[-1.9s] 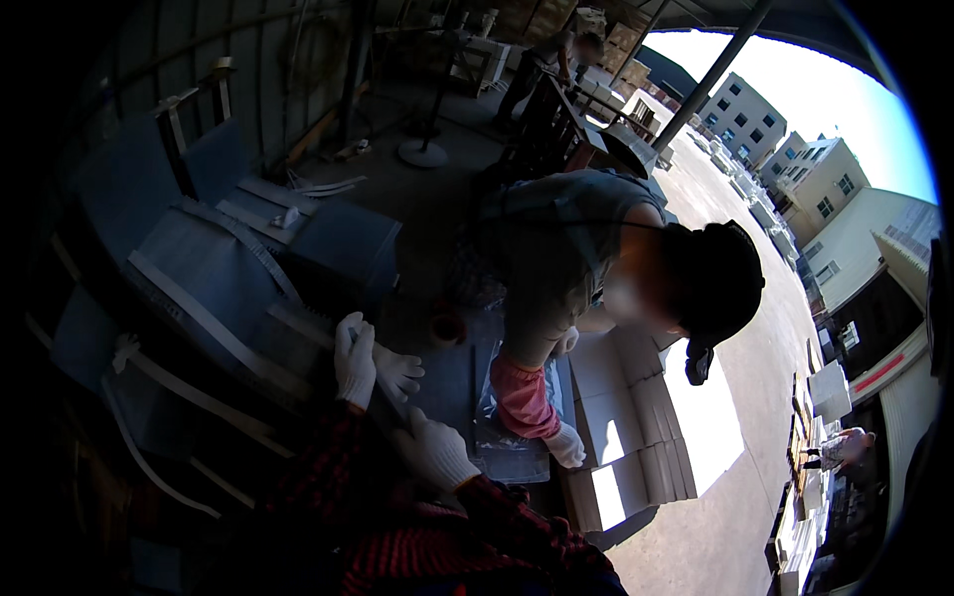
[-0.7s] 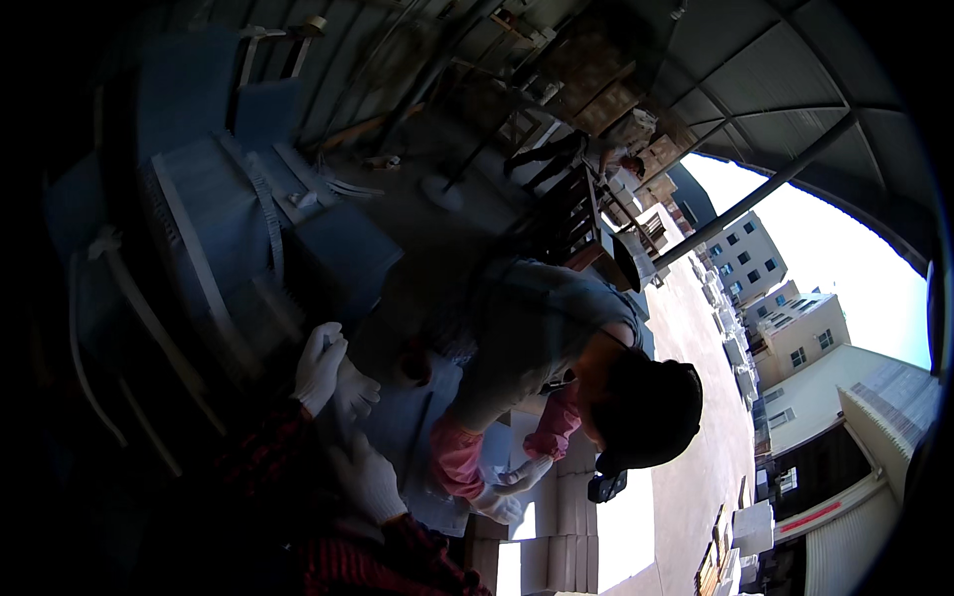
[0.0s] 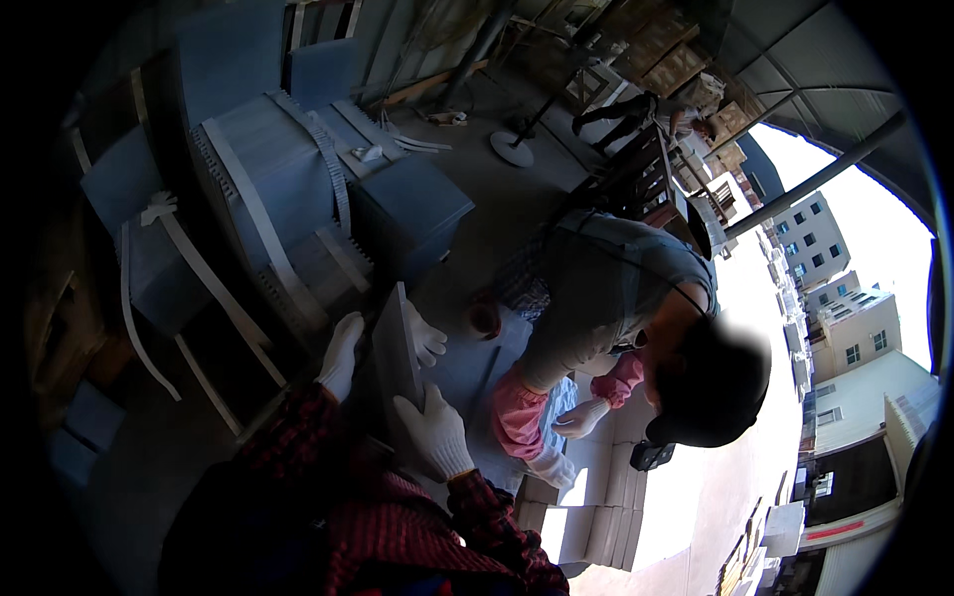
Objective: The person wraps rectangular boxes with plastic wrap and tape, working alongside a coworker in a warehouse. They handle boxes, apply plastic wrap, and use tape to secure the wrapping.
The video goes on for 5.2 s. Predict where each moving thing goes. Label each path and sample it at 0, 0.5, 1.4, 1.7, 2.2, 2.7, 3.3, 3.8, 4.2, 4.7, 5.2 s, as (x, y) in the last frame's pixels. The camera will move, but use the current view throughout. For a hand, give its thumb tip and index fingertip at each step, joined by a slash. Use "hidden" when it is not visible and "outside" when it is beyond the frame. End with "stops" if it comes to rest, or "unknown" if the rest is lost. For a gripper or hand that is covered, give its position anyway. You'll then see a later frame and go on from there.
gray square stone tile: (388, 370) (398, 375) (405, 449) (428, 474) (474, 481) (501, 484) (537, 454) (522, 422) (512, 414) (509, 413) (491, 398)
left hand: (358, 321)/(360, 314) (337, 414)/(342, 417) (344, 376)/(364, 382) (386, 385)/(399, 394) (412, 428)/(421, 436) (472, 441)/(444, 432) (495, 430)/(471, 426) (481, 402)/(464, 398) (479, 395)/(456, 387) (458, 423)/(437, 412) (443, 416)/(429, 409)
right hand: (399, 399)/(422, 386) (404, 402)/(421, 385) (419, 506)/(432, 478) (437, 520)/(450, 498) (495, 532)/(495, 521) (536, 539)/(519, 536) (570, 490)/(557, 492) (556, 443)/(549, 447) (547, 433)/(533, 440) (545, 435)/(545, 436) (511, 434)/(505, 438)

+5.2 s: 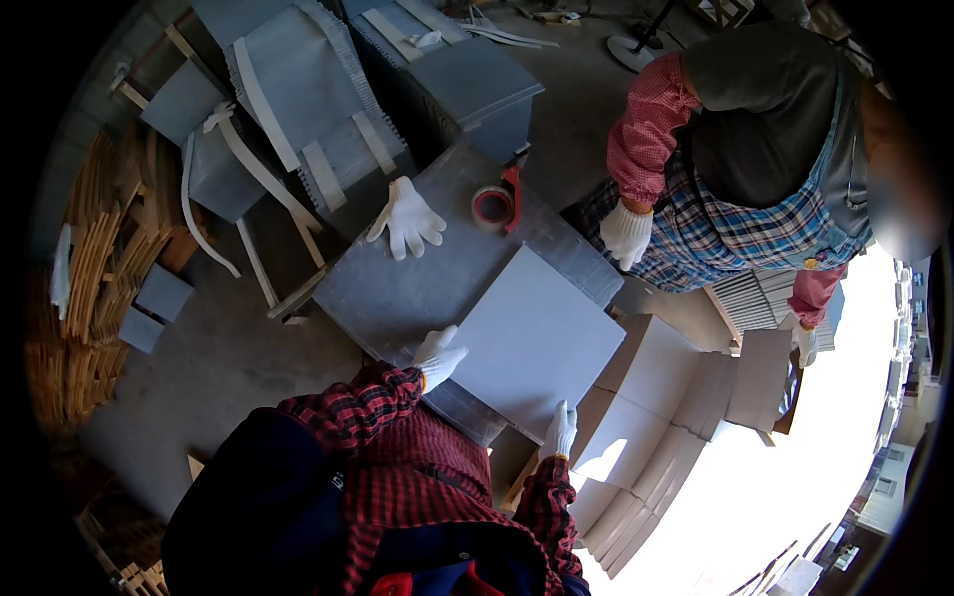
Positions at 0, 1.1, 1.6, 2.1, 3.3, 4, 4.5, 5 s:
gray square stone tile: (537, 340) (507, 322) (523, 339) stops
gray square stone tile: hidden hidden hidden hidden (287, 89) (314, 115) (306, 136) (238, 271)
long white foam strip: (262, 104) (262, 104) (262, 104) (262, 104) (262, 104) (236, 88) (236, 117) (236, 117)
left hand: (465, 349)/(454, 334) (436, 333)/(427, 319) (367, 336)/(370, 326) (269, 357)/(278, 351) (272, 111)/(277, 102) (252, 107)/(255, 96) (228, 235)/(237, 235) (214, 285)/(240, 293)
right hand: (566, 400)/(560, 401) (539, 387)/(541, 389) (546, 399)/(567, 397) (331, 378)/(338, 369) (304, 86)/(298, 64) (328, 111)/(327, 106) (314, 142)/(321, 139) (227, 251)/(247, 252)

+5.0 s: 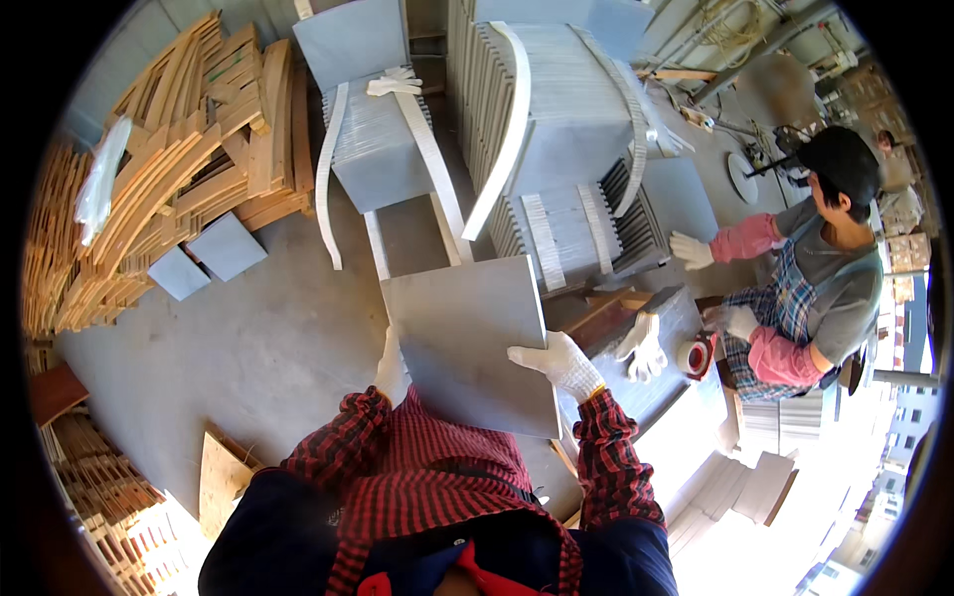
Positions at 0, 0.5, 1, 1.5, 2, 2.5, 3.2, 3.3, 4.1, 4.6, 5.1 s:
gray square stone tile: (470, 343) (553, 402) (563, 395) (565, 396) (561, 395) (551, 387) (558, 395) (560, 395) (561, 389) (568, 394) (574, 396)
loose white knit work glove: (642, 347) (642, 347) (642, 347) (653, 347) (634, 444) (610, 375) (620, 416) (633, 406) (620, 407) (555, 434) (668, 341)
left hand: (396, 328)/(418, 340) (515, 342)/(509, 341) (539, 341)/(527, 340) (536, 349)/(524, 344) (490, 371)/(487, 376) (491, 368)/(488, 371) (495, 365)/(489, 366) (498, 366)/(491, 366) (499, 364)/(492, 366) (498, 364)/(490, 369) (520, 379)/(503, 367)
right hand: (518, 352)/(519, 346) (594, 428)/(608, 431) (621, 421)/(633, 411) (658, 343)/(656, 333) (636, 441)/(639, 433) (591, 354)/(615, 343) (602, 405)/(617, 388) (621, 392)/(638, 378) (609, 388)/(629, 380) (567, 429)/(567, 417) (617, 412)/(637, 401)

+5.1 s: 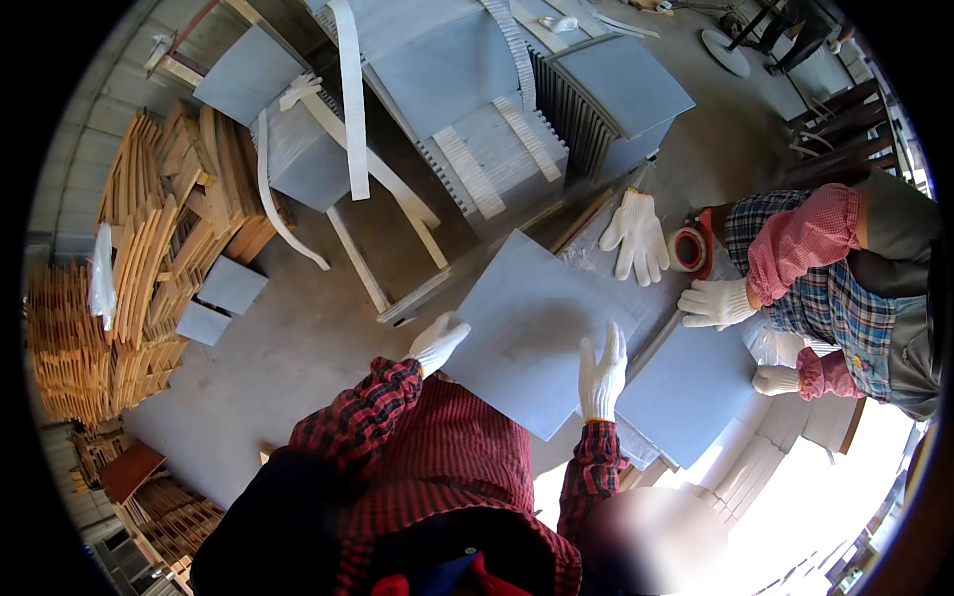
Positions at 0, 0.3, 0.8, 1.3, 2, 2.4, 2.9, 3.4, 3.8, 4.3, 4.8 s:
gray square stone tile: (534, 331) (536, 336) (532, 335) (526, 345) (560, 343) (563, 325) (568, 321) (576, 328) (544, 342) (556, 406) (625, 449)
left hand: (467, 324)/(458, 315) (527, 254)/(504, 245) (429, 317)/(431, 326) (463, 307)/(458, 300) (463, 235)/(495, 258) (478, 209)/(499, 244) (473, 201)/(501, 243) (455, 261)/(491, 238) (464, 288)/(476, 278) (489, 367)/(496, 335) (609, 430)/(595, 391)
right hand: (588, 341)/(616, 322) (569, 426)/(587, 420) (544, 425)/(558, 417) (560, 422)/(549, 415) (673, 399)/(650, 387) (690, 385)/(656, 379) (694, 378)/(663, 372) (658, 400)/(664, 374) (612, 376)/(617, 363) (572, 480)/(583, 475) (630, 518)/(634, 504)

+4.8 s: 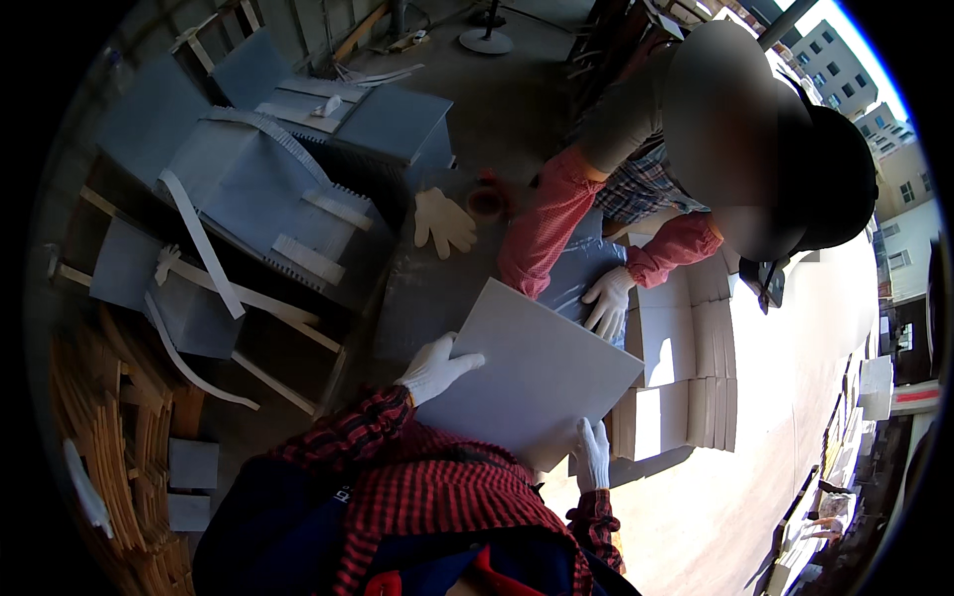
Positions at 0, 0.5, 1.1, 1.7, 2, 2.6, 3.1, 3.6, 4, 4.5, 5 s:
gray square stone tile: (522, 372) (573, 340) (570, 291) (566, 291) (576, 296) (574, 307) (527, 293) (529, 291) (531, 285) (540, 280) (540, 280)
left hand: (482, 358)/(462, 344) (524, 335)/(501, 324) (529, 272)/(498, 273) (510, 271)/(489, 272) (534, 326)/(498, 324) (536, 329)/(504, 326) (473, 328)/(486, 326) (477, 328)/(497, 324) (487, 326)/(503, 321) (413, 375)/(421, 369) (326, 416)/(333, 406)
right hand: (583, 425)/(583, 415) (631, 372)/(613, 371) (626, 297)/(616, 301) (647, 291)/(648, 288) (629, 329)/(615, 338) (624, 326)/(611, 335) (639, 319)/(643, 332) (660, 315)/(664, 329) (656, 309)/(654, 327) (636, 332)/(647, 341) (491, 402)/(507, 401)

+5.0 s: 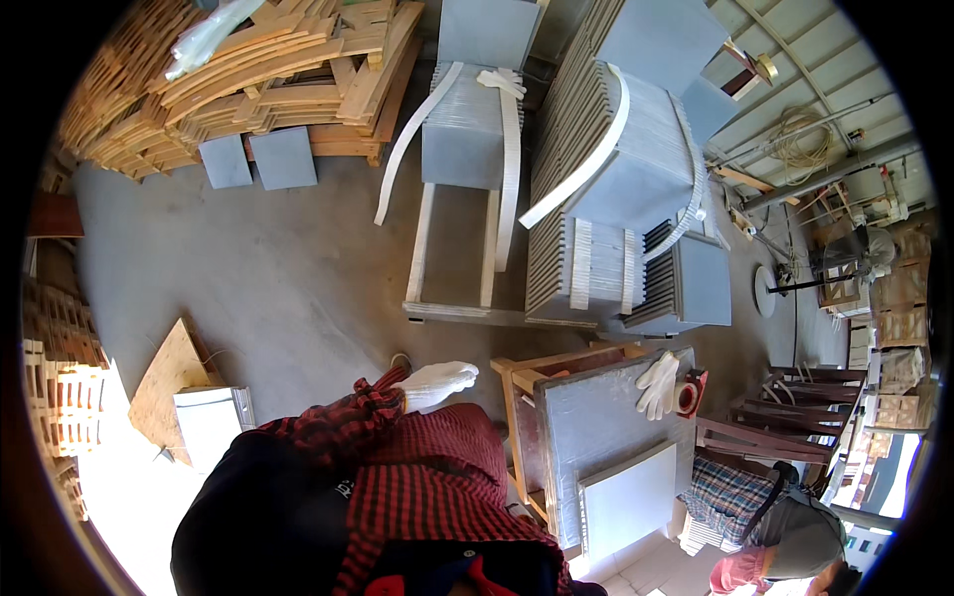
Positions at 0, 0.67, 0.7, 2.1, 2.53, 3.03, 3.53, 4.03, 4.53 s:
gray square stone tile: (462, 156) (462, 156) (462, 156) (455, 179) (448, 181) (455, 175) (453, 180) (462, 171) (461, 165)
left hand: (470, 379)/(474, 373) (441, 249)/(441, 261) (436, 237)/(436, 249) (421, 161)/(414, 170) (414, 159)/(409, 167) (421, 149)/(416, 160) (416, 153)/(411, 164) (423, 154)/(416, 161) (428, 154)/(424, 162)
right hand: (516, 488)/(516, 496) (517, 357)/(519, 366) (518, 346)/(517, 354) (417, 295)/(414, 310) (408, 319)/(406, 332) (397, 348)/(391, 361) (401, 340)/(398, 348) (408, 334)/(400, 346) (427, 327)/(420, 340)

